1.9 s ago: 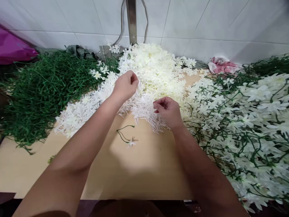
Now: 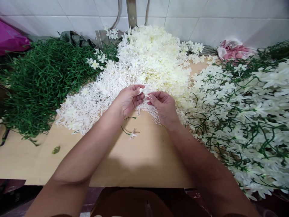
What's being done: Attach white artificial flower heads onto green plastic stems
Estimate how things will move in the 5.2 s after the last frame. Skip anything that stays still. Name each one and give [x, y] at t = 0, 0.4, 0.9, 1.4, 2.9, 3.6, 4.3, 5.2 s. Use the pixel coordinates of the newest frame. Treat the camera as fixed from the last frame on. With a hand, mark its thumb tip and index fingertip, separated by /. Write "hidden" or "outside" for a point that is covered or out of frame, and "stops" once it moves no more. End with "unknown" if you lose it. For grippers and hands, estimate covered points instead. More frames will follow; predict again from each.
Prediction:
green forked stem with white flower: [126, 127] [126, 127] [126, 127] [126, 127] [129, 132] [127, 132] [128, 130] [129, 133]
white flower head: [141, 92] [149, 93] [148, 94] [149, 96] [136, 113] [134, 118] [135, 116] [134, 119]
left hand: [142, 93]/[143, 88] [154, 98]/[150, 93] [144, 95]/[146, 92] [145, 97]/[145, 98] [136, 115]/[133, 115] [133, 117]/[131, 118] [134, 112]/[131, 120] [136, 116]/[132, 123]
right hand: [147, 95]/[149, 95] [151, 94]/[152, 96] [151, 95]/[153, 96] [147, 99]/[150, 92] [133, 114]/[139, 113] [130, 120]/[137, 119] [132, 119]/[139, 115] [128, 121]/[137, 117]

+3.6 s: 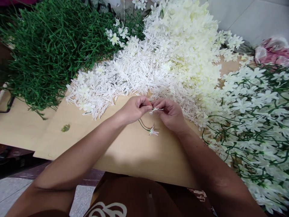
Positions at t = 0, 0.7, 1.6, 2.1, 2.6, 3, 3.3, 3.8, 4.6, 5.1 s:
green forked stem with white flower: [144, 124] [145, 122] [146, 124] [156, 121] hidden hidden hidden hidden hidden hidden
white flower head: [154, 110] [155, 108] [153, 111] [171, 108] hidden hidden hidden hidden hidden hidden
white flower head: hidden hidden hidden hidden hidden hidden [164, 79] [150, 99] [143, 101] [143, 101]
left hand: [151, 108]/[149, 109] [154, 103]/[149, 111] [156, 107]/[149, 115] [157, 103]/[154, 110] [152, 106]/[156, 109] [152, 106]/[156, 109] [153, 92]/[154, 96] [148, 109]/[143, 109] [141, 101]/[140, 100] [142, 100]/[142, 99]
right hand: [151, 111]/[157, 112] [153, 111]/[159, 108] [148, 112]/[156, 110] [176, 107]/[183, 108] [202, 78]/[196, 78] [172, 67]/[168, 66] [165, 80]/[159, 74] [157, 97]/[152, 96] [150, 102]/[148, 106] [149, 102]/[147, 107]

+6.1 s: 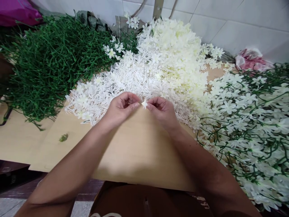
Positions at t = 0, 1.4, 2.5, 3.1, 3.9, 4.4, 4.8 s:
white flower head: [144, 104] [141, 111] [153, 105] [155, 106] [151, 107] [149, 109] [146, 110]
green forked stem: hidden hidden [142, 109] [152, 120] [132, 120] [131, 121] [129, 124]
left hand: [145, 105]/[139, 101] [102, 69]/[104, 69] [136, 104]/[139, 105] [153, 112]/[147, 115] [148, 108]/[147, 113] [149, 108]/[143, 117] [148, 107]/[141, 116]
right hand: [145, 104]/[147, 105] [142, 109]/[145, 112] [153, 105]/[154, 105] [155, 105]/[156, 105] [151, 107]/[153, 107] [148, 109]/[151, 110] [143, 112]/[148, 109]

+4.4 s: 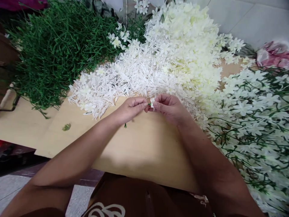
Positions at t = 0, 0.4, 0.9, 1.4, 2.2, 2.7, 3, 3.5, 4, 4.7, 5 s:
white flower head: [152, 104] [150, 105] [148, 107] [147, 107] [145, 123] stops
green forked stem: [133, 116] [131, 119] [129, 120] [130, 122] [132, 117] stops
white flower head: hidden hidden hidden hidden hidden hidden [179, 86] [163, 93] [161, 92] [161, 92] [161, 89]
left hand: [153, 103]/[146, 112] [152, 102]/[143, 111] [154, 103]/[142, 111] [152, 105]/[143, 112] [138, 103]/[137, 109] [164, 88]/[164, 84] [169, 83]/[168, 84] [159, 88]/[156, 90] [156, 90]/[154, 91] [156, 90]/[158, 90] [156, 89]/[154, 93]
right hand: [152, 104]/[155, 105] [146, 107]/[152, 105] [145, 109]/[152, 107] [142, 109]/[150, 107] [147, 93]/[146, 93] [184, 88]/[187, 89] [184, 88]/[186, 90] [165, 93]/[169, 99] [164, 93]/[167, 96] [165, 92]/[167, 92] [166, 92]/[165, 88]

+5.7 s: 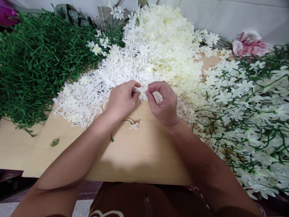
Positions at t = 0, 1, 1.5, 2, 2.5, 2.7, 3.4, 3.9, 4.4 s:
white flower head: [135, 125] [135, 125] [135, 125] [139, 125] [142, 124] [134, 133] [120, 133] stops
green forked stem: [122, 121] [122, 121] [122, 121] [124, 132] [134, 113] [130, 119] [123, 125] [120, 126] [121, 128]
white flower head: [143, 90] [144, 92] [144, 97] [130, 115] [147, 97] [144, 98] [142, 101] [142, 105] [141, 106]
left hand: [138, 94]/[140, 89] [144, 96]/[146, 89] [130, 108]/[138, 104] [119, 127]/[120, 132] [142, 100]/[139, 101] [143, 98]/[139, 101] [144, 99]/[139, 109] [144, 101]/[138, 111] [145, 103]/[138, 111]
right hand: [149, 91]/[147, 92] [145, 95]/[149, 91] [142, 97]/[149, 96] [129, 116]/[136, 111] [148, 96]/[150, 95] [145, 99]/[147, 97] [140, 104]/[146, 102] [139, 109]/[147, 105] [137, 111]/[146, 107]

